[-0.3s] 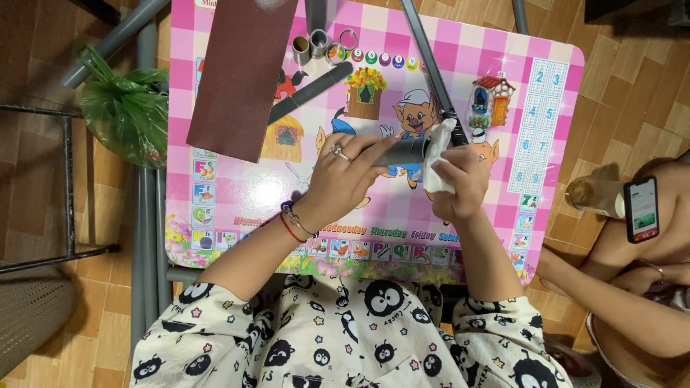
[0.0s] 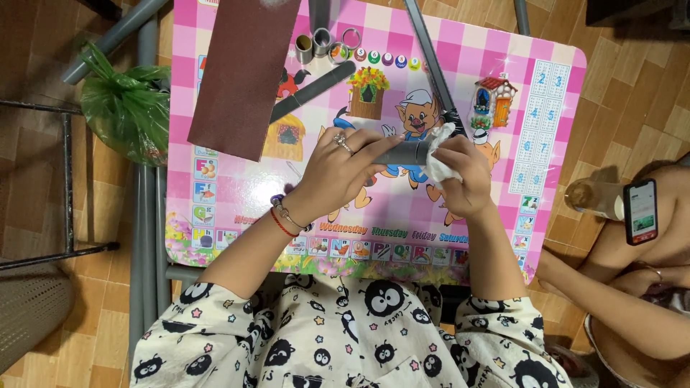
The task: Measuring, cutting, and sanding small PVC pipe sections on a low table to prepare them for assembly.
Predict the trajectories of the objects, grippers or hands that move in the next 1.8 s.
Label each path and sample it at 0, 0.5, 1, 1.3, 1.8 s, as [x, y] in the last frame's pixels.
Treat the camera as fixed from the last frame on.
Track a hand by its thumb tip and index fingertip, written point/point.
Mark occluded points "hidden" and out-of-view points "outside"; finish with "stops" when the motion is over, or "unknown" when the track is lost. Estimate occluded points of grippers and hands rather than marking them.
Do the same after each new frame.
short gray PVC pipe: [397, 152] [381, 144] [374, 138] [377, 142] [388, 144]
crumpled white tissue: [440, 154] [420, 172] [433, 173] [433, 171] [477, 140]
left hand: [385, 163]/[400, 134] [371, 146]/[393, 136] [374, 146]/[390, 141] [378, 151]/[396, 147] [382, 153]/[397, 133]
right hand: [448, 171]/[429, 150] [429, 166]/[410, 164] [433, 159]/[425, 156] [440, 154]/[426, 150] [504, 139]/[484, 129]

